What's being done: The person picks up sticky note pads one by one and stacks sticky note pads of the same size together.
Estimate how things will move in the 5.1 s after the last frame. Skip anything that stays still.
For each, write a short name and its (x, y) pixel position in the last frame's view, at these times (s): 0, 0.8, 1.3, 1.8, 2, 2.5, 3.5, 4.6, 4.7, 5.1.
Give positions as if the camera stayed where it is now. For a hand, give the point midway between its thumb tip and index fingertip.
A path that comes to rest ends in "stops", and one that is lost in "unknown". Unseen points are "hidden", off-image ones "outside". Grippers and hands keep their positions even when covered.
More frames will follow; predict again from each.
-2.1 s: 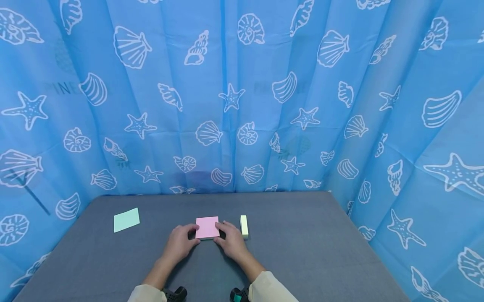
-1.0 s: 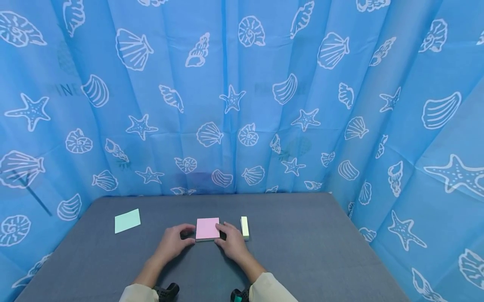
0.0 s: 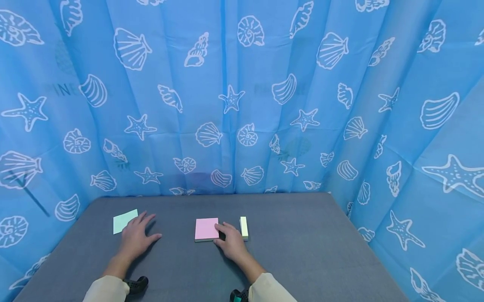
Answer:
mint green square sticky note pad: (126, 221) (128, 221) (134, 224) (148, 228) (152, 229) (157, 232) stops
left hand: (162, 225) (149, 228) (153, 232) (162, 237) (165, 240) (167, 245) (165, 238) (163, 235) (163, 235) (158, 236)

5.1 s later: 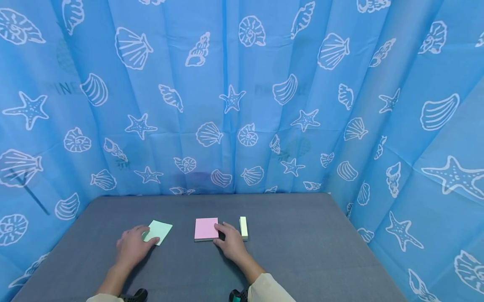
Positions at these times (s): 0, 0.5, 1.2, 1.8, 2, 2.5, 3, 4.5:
mint green square sticky note pad: (157, 232) (157, 232) (158, 231) (167, 226) (173, 225) (190, 229) (198, 227) (206, 227)
left hand: (158, 235) (154, 238) (153, 233) (157, 224) (161, 223) (180, 223) (194, 222) (206, 236)

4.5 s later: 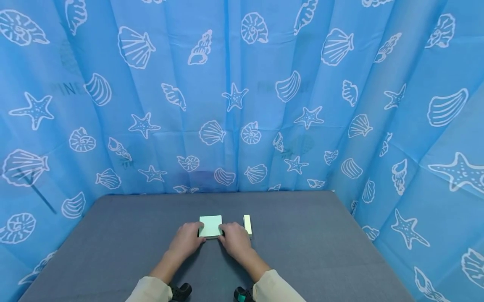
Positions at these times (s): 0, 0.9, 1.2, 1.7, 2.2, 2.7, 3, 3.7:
left hand: (210, 234) (207, 238) (208, 236) (207, 234) (196, 233) (168, 238) (154, 236) (129, 236)
right hand: (224, 232) (224, 233) (224, 233) (229, 230) (263, 228) (305, 240) (320, 241) (331, 224)

